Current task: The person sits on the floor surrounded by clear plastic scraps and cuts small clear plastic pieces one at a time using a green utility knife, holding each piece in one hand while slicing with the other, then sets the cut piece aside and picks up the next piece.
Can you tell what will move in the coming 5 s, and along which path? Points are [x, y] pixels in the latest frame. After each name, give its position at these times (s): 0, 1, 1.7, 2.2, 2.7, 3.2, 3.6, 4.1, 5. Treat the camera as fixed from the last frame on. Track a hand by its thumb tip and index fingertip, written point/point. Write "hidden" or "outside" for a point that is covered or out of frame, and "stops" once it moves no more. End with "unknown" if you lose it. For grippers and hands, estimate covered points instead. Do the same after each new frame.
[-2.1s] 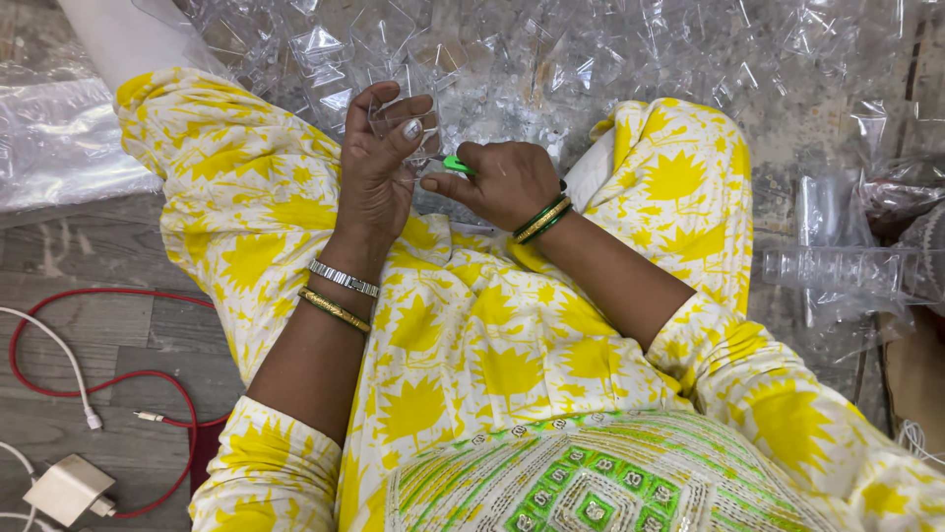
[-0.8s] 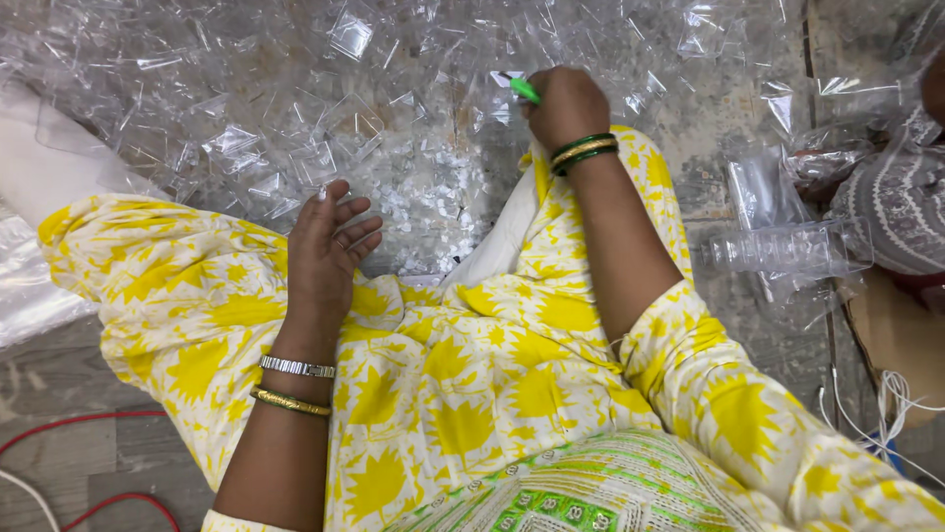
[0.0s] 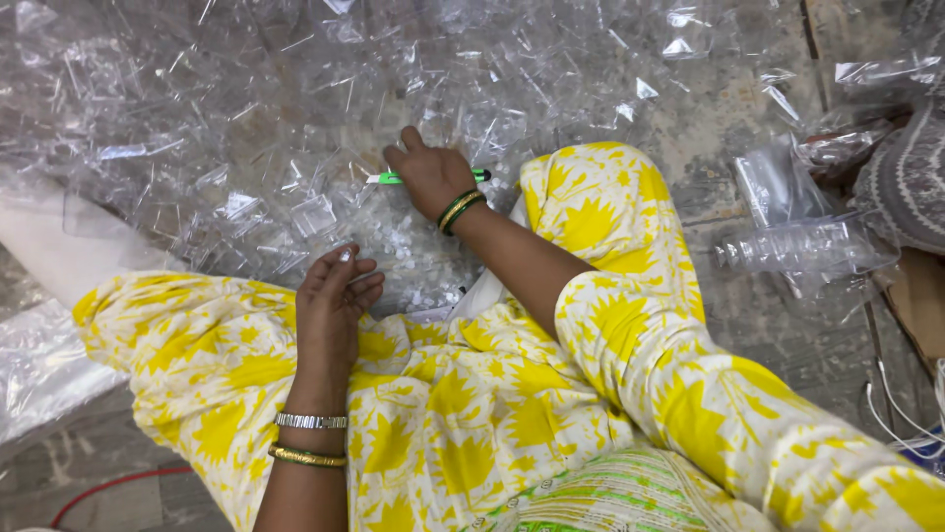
green utility knife: [421, 177] [417, 260] [420, 272] [375, 295] [404, 317] [437, 250] [408, 273] [390, 303] [394, 328]
small clear plastic piece: hidden [334, 313] [341, 305] [312, 304] [331, 282] [377, 286] [339, 297] [322, 313] [331, 323]
left hand: [345, 261]/[353, 250] [306, 278]/[323, 306] [297, 277]/[320, 299] [259, 294]/[288, 306] [276, 289]/[293, 296] [346, 277]/[351, 258] [263, 279]/[334, 258] [244, 297]/[354, 272] [252, 302]/[362, 286]
right hand: [407, 171]/[401, 162] [377, 270]/[398, 264] [380, 282]/[397, 276] [367, 288]/[382, 312] [375, 271]/[387, 322] [397, 253]/[406, 259] [372, 280]/[407, 279] [368, 360]/[386, 303] [359, 360]/[410, 337]

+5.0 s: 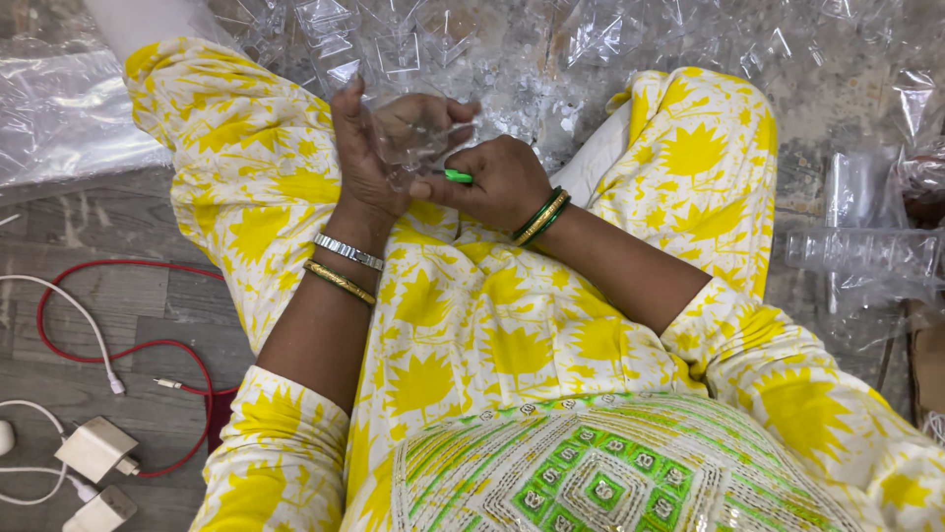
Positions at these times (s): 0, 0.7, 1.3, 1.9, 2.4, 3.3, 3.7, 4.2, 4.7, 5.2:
green utility knife: [462, 177] [470, 173] [488, 142] [503, 139] [479, 133] [489, 154] [470, 151] [656, 18] [637, 20] [482, 72]
small clear plastic piece: [409, 140] [410, 140] [419, 116] [427, 125] [413, 111] [417, 119] [431, 147] hidden hidden hidden
left hand: [342, 80]/[450, 115] [344, 83]/[445, 109] [378, 72]/[393, 70] [372, 67]/[435, 85] [407, 85]/[404, 65] [396, 93]/[389, 65] [409, 108]/[434, 112] [392, 87]/[419, 94] [401, 91]/[413, 91] [417, 92]/[414, 86]
right hand: [422, 193]/[470, 196] [441, 216]/[493, 195] [440, 154]/[450, 129] [469, 121]/[455, 128] [437, 165]/[480, 143] [419, 166]/[466, 157] [444, 156]/[441, 126] [657, 29]/[649, 20] [632, 16]/outside [485, 68]/[475, 63]

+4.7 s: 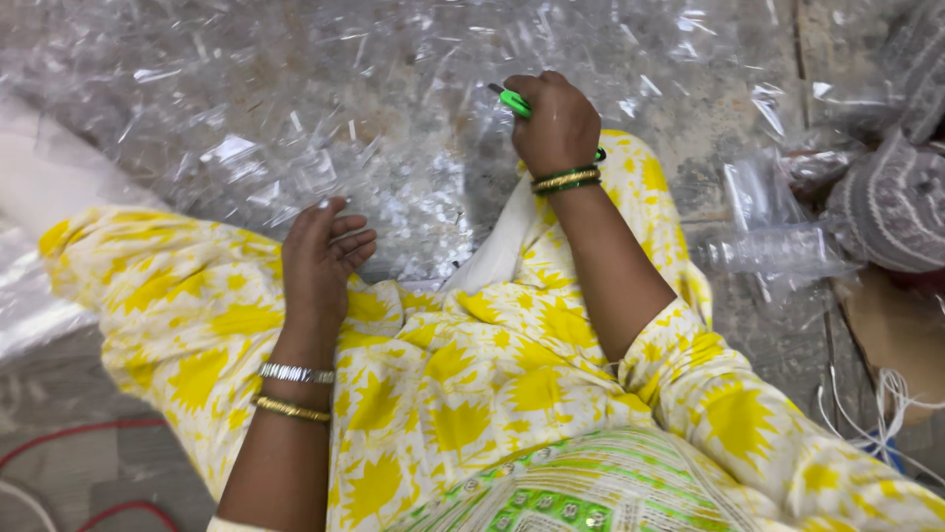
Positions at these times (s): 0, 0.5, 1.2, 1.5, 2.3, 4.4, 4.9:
green utility knife: [523, 108] [401, 170] [405, 209] [391, 232] [442, 212] hidden [379, 174]
small clear plastic piece: hidden hidden [351, 231] [335, 221] [366, 231] hidden hidden
left hand: [327, 210]/[340, 204] [344, 203]/[342, 194] [292, 210]/[349, 204] [296, 210]/[320, 198] [323, 202]/[375, 202] [301, 207]/[264, 193] [336, 196]/[303, 178]
right hand: [518, 106]/[507, 89] [403, 166]/[393, 164] [399, 205]/[408, 218] [393, 216]/[396, 247] [408, 206]/[406, 217] unknown

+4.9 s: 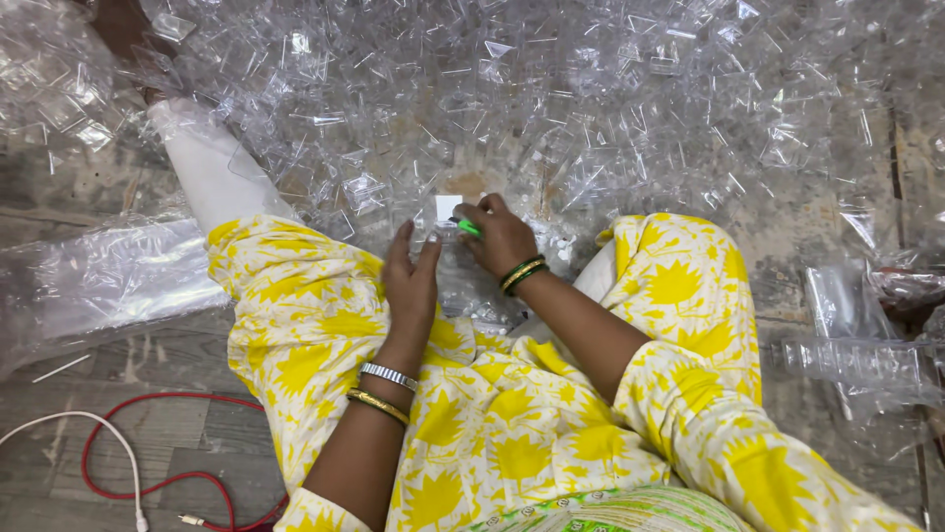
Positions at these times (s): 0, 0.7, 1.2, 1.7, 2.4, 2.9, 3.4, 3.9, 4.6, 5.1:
green utility knife: [471, 228] [481, 233] [501, 295] [509, 301] [503, 298] [500, 272] [508, 298] [505, 300] [501, 301] [490, 281]
small clear plastic piece: hidden hidden [448, 270] [456, 276] [454, 288] [440, 277] [422, 275] [434, 282] [437, 286] [434, 277]
left hand: [434, 241]/[408, 221] [428, 250]/[414, 238] [408, 250]/[448, 240] [415, 254]/[467, 238] [426, 265]/[448, 244] [399, 256]/[426, 243] [417, 254]/[423, 244] [409, 253]/[424, 252] [410, 255]/[423, 251] [394, 263]/[417, 246]
right hand: [462, 243]/[455, 206] [475, 235]/[469, 212] [475, 294]/[470, 281] [474, 297]/[472, 288] [472, 290]/[468, 281] [473, 279]/[483, 259] [439, 320]/[483, 299] [438, 323]/[481, 303] [438, 323]/[478, 305] [454, 293]/[467, 300]

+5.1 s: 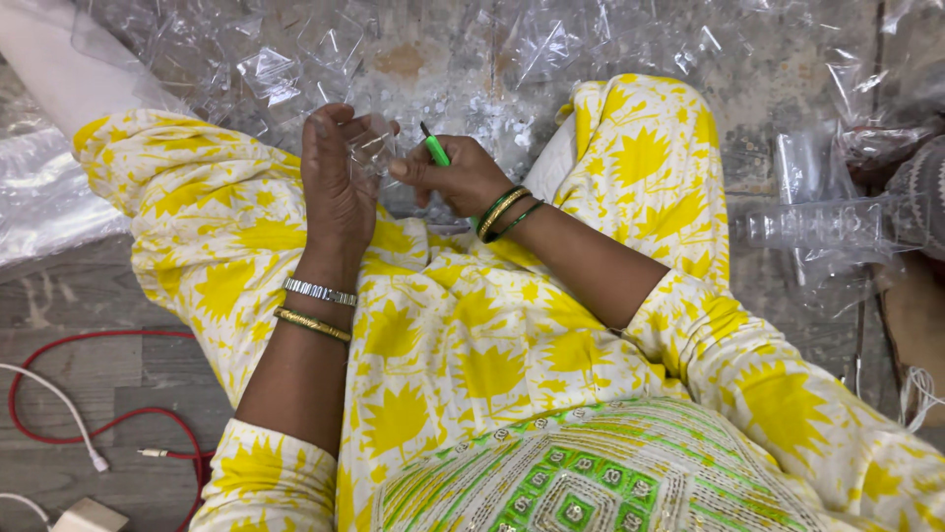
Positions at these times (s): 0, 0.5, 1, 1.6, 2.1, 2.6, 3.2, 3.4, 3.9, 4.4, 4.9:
green utility knife: [439, 152] [453, 172] [453, 166] [434, 162] [436, 185] [436, 187] [426, 175] [442, 192] [443, 166] [441, 131] [420, 103]
small clear plastic piece: [371, 149] [378, 146] [376, 149] [351, 155] [363, 166] [367, 172] [337, 160] [362, 170] [365, 146] [383, 122] [348, 102]
left hand: [314, 128]/[345, 112] [313, 126]/[352, 107] [304, 112]/[365, 107] [308, 132]/[342, 111] [332, 136]/[363, 119] [331, 143]/[350, 114] [299, 143]/[323, 115] [314, 150]/[350, 123] [380, 145]/[358, 114] [337, 108]/[371, 97] [307, 74]/[335, 59]
right hand: [398, 168]/[416, 178] [414, 145]/[413, 169] [414, 167]/[414, 168] [399, 189]/[428, 172] [383, 220]/[433, 201] [381, 222]/[432, 200] [385, 194]/[406, 192] [399, 188]/[400, 195] [402, 173]/[407, 175] [412, 147]/[400, 127] [392, 113]/[390, 111]

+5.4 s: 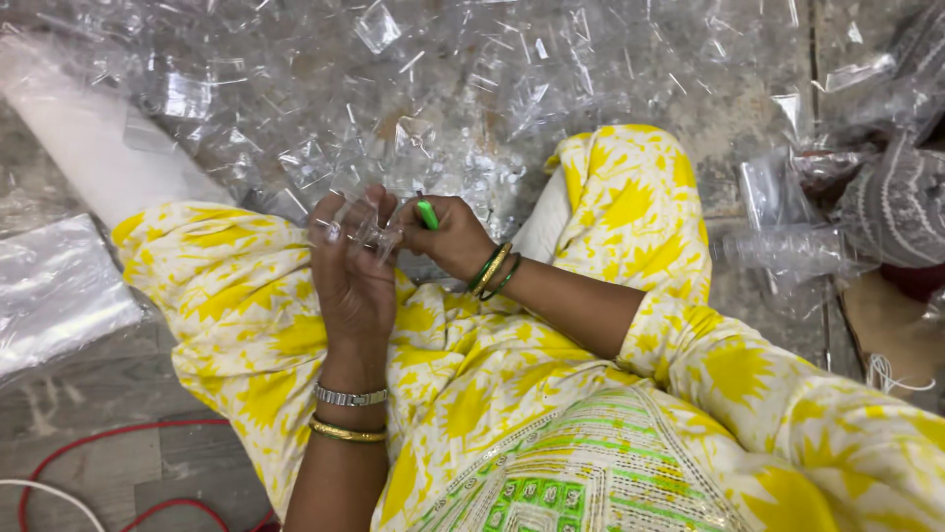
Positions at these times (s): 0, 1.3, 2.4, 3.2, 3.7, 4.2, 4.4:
green utility knife: [428, 216] [484, 243] [484, 246] [504, 221] [482, 227] [463, 257] hidden
small clear plastic piece: [366, 226] [428, 261] [424, 252] [454, 273] [427, 263] [405, 258] [410, 257]
left hand: [332, 235]/[333, 197] [406, 266]/[403, 217] [418, 261]/[393, 213] [452, 283]/[448, 228] [380, 223]/[429, 229] [363, 228]/[404, 226] [371, 225]/[407, 228]
right hand: [397, 233]/[397, 233] [464, 281]/[481, 248] [450, 268]/[476, 250] [473, 235]/[463, 230] [486, 220]/[471, 235] [464, 249]/[461, 262] [475, 222]/[469, 234]

